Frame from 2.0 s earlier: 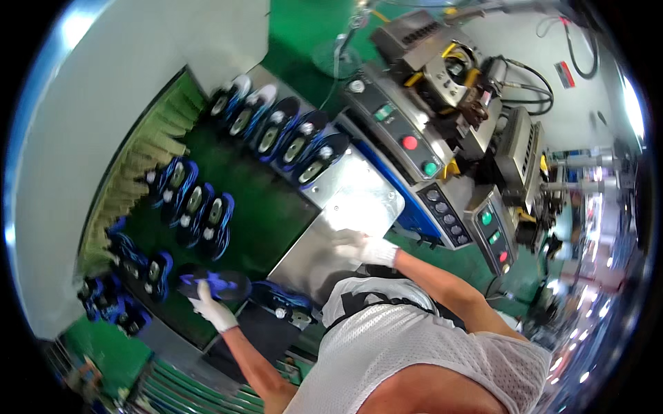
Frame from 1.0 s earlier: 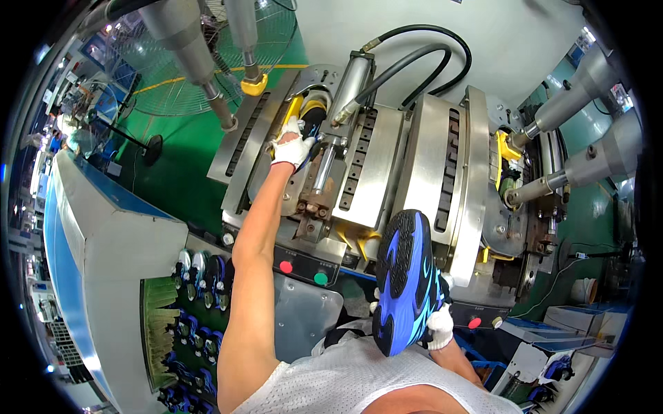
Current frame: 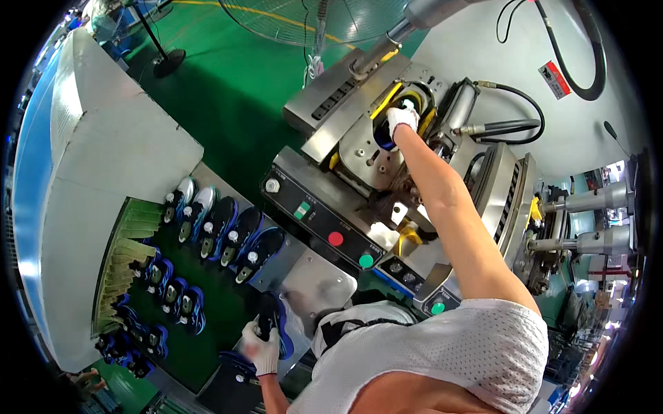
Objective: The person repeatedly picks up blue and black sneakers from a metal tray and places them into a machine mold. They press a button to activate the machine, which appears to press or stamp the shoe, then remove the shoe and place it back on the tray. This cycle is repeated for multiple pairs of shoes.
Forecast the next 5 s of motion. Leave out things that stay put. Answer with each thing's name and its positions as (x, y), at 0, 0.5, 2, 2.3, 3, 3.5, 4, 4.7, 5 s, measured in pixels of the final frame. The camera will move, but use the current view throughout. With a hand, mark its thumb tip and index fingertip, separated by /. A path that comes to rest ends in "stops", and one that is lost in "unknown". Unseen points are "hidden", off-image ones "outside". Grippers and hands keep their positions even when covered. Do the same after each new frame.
blue and black sneaker: (394, 119) (411, 113) hidden (454, 126) stops
blue and black sneaker: (156, 341) (156, 341) (240, 327) (372, 358) (497, 360) (485, 345) (502, 232) (514, 229) (514, 229)
blue and black sneaker: (527, 244) (527, 244) (527, 244) (527, 244) (527, 244) (509, 238) (423, 317) (291, 305) (296, 320)
left hand: (273, 331)/(255, 325) (271, 326)/(256, 326) (262, 356)/(259, 353) (403, 367)/(424, 357) (508, 250)/(507, 227) (508, 230)/(499, 218) (391, 331)/(392, 302) (307, 314)/(281, 311) (283, 344)/(258, 338)
right hand: (391, 122)/(398, 119) (402, 91)/(400, 94) (263, 350)/(259, 329) (375, 366)/(382, 335) (491, 377)/(489, 358) (477, 362)/(472, 366) (505, 227)/(506, 229) (432, 289)/(455, 268) (381, 309)/(392, 283)

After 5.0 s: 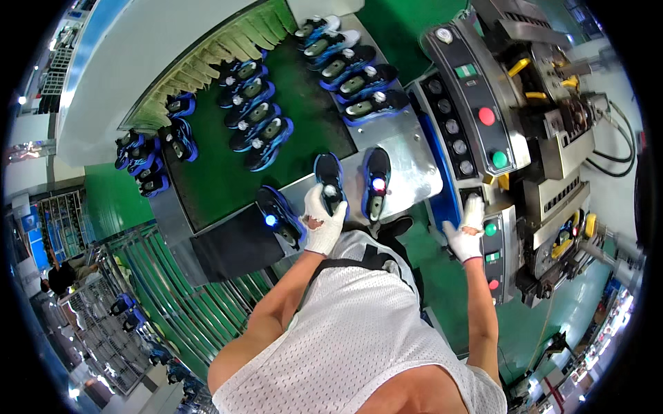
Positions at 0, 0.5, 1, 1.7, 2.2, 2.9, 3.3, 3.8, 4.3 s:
blue and black sneaker: (329, 186) (333, 171) (438, 295) (437, 408) (430, 410) hidden hidden hidden hidden
blue and black sneaker: (375, 183) (381, 180) (447, 337) outside hidden hidden hidden hidden hidden
blue and black sneaker: (269, 143) (269, 143) (269, 143) (269, 143) (269, 143) (263, 164) (358, 173) (505, 216) (536, 210)
left hand: (345, 205)/(322, 186) (334, 181)/(319, 160) (428, 296)/(446, 284) (425, 408)/(437, 406) (398, 207)/(392, 200) (282, 158)/(263, 146) (360, 188)/(374, 167) (473, 130)/(484, 105) (492, 150)/(501, 128)
right hand: (447, 223)/(472, 199) (376, 189)/(383, 194) (428, 328)/(424, 324) (386, 413)/outside (435, 297)/(444, 293) (417, 241)/(427, 228) (368, 194)/(377, 156) (496, 247)/(494, 217) (526, 243)/(523, 216)

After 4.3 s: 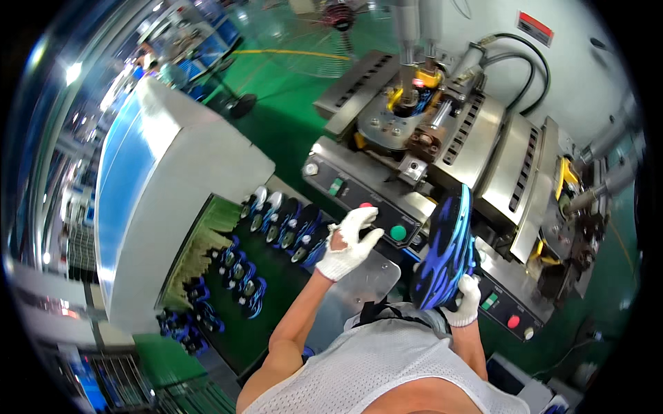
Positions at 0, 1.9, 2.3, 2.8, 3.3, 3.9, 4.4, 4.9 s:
blue and black sneaker: (416, 95) (321, 250) (336, 298) (337, 293) (349, 294) (350, 307) outside outside
blue and black sneaker: (290, 349) (290, 349) (290, 349) (290, 349) (284, 347) (314, 308) (457, 395) outside
blue and black sneaker: (445, 248) (406, 116) (427, 123) (407, 118) (384, 134) hidden hidden hidden
left hand: (378, 233)/(374, 211) (321, 268)/(306, 250) (345, 312)/(326, 307) (347, 303)/(330, 300) (300, 348)/(283, 349) (319, 326)/(306, 316) (431, 397)/(454, 368) outside
right hand: (460, 280)/(448, 258) (408, 107)/(414, 105) (422, 107)/(427, 105) (392, 118)/(402, 105) (378, 283)/(378, 254) (350, 317)/(356, 311) outside outside

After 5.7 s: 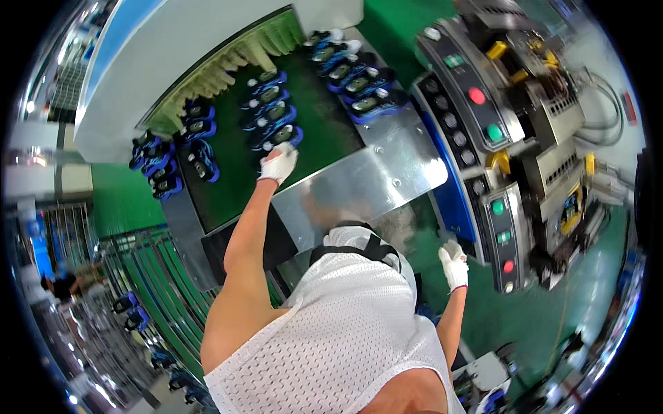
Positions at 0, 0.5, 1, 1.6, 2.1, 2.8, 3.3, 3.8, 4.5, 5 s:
blue and black sneaker: (571, 210) (571, 210) (571, 210) (571, 210) (571, 210) (579, 217) (412, 178) (399, 162) stops
blue and black sneaker: (202, 160) (201, 159) (226, 175) (417, 165) (550, 288) (569, 266) (561, 205) (577, 216) stops
blue and black sneaker: (280, 142) (280, 142) (280, 142) (280, 142) (280, 142) (280, 142) (280, 142) (280, 142) (285, 157) (393, 145)
left hand: (298, 154)/(292, 153) (204, 167)/(189, 160) (226, 180)/(220, 180) (431, 167)/(438, 144) (571, 220)/(574, 198) (572, 210)/(571, 192) (400, 188)/(389, 165) (407, 188)/(390, 172) (289, 167)/(274, 158) (393, 168)/(408, 146)
right hand: (442, 252)/(450, 242) (437, 241)/(444, 232) (395, 192)/(401, 179) (393, 192)/(404, 170) (534, 297)/(536, 281) (557, 272)/(554, 270) (560, 198)/(561, 209) (509, 202)/(530, 192) (432, 217)/(446, 200) (398, 171)/(407, 142)

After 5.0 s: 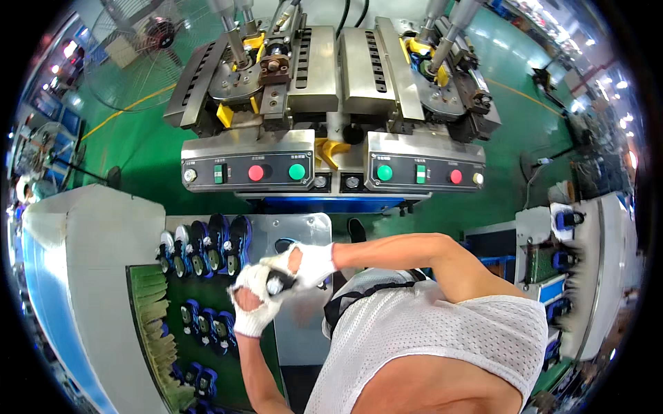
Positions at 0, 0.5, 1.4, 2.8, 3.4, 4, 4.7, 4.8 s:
blue and black sneaker: (287, 248) (287, 248) (287, 248) (287, 248) (287, 248) (287, 248) (388, 259) (429, 260)
blue and black sneaker: (249, 54) (249, 54) (249, 54) (260, 291) (276, 296) (284, 291) (356, 253) (398, 254)
blue and black sneaker: (267, 284) (358, 172) (349, 149) (267, 85) (263, 75) (240, 96) hidden hidden
left hand: (287, 291)/(274, 272) (273, 193)/(260, 177) (256, 102)/(250, 86) (273, 300)/(251, 302) (297, 296)/(276, 310) (310, 292)/(287, 299) (359, 276)/(343, 262) (387, 276)/(368, 254)
right hand: (289, 294)/(270, 271) (386, 181)/(361, 178) (374, 170)/(360, 158) (266, 80)/(269, 74) (249, 76)/(254, 78) (310, 233)/(300, 202) (387, 269)/(394, 258) (420, 270)/(426, 260)

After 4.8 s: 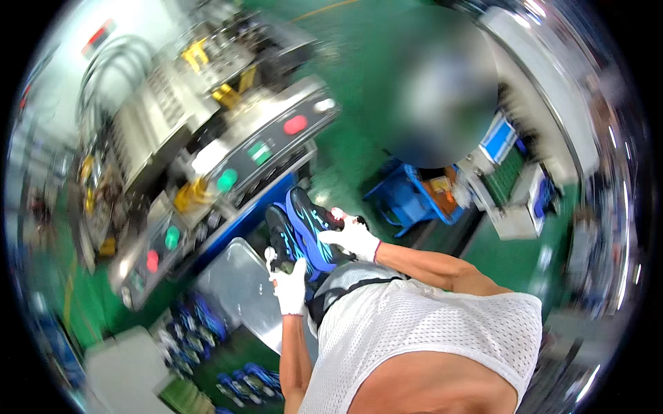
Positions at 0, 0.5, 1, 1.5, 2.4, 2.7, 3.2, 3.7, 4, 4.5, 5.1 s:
blue and black sneaker: (314, 228) (516, 180) (517, 158) (511, 141) (511, 141) (511, 141) (511, 141) (511, 141) (511, 141) hidden hidden
blue and black sneaker: (287, 241) (468, 130) hidden hidden hidden hidden (494, 115) (494, 115) (494, 115) hidden hidden
blue and black sneaker: (211, 73) (211, 73) (211, 73) (211, 73) (211, 73) (211, 73) (211, 73) (216, 91) (218, 87) (203, 211) (231, 298)
blue and black sneaker: outside outside outside outside outside (267, 397) (221, 231) (317, 118) (302, 113) (218, 84) (203, 93)
left hand: (299, 264)/(273, 256) (462, 152)/(450, 124) (463, 149)/(455, 134) (261, 373)/(265, 374) outside (268, 397)/(266, 398) (187, 212)/(157, 194) (229, 85)/(214, 92) (213, 84)/(200, 93) (210, 238)/(192, 230) (244, 284)/(236, 301)
right hand: (318, 241)/(327, 225) (503, 191)/(517, 197) (508, 150)/(521, 148) (312, 233)/(304, 222) (257, 297)/(249, 285) (270, 365)/(259, 359) (234, 232)/(229, 215) (332, 138)/(331, 136) (317, 129)/(320, 126) (218, 84)/(229, 78) (206, 136)/(202, 109)

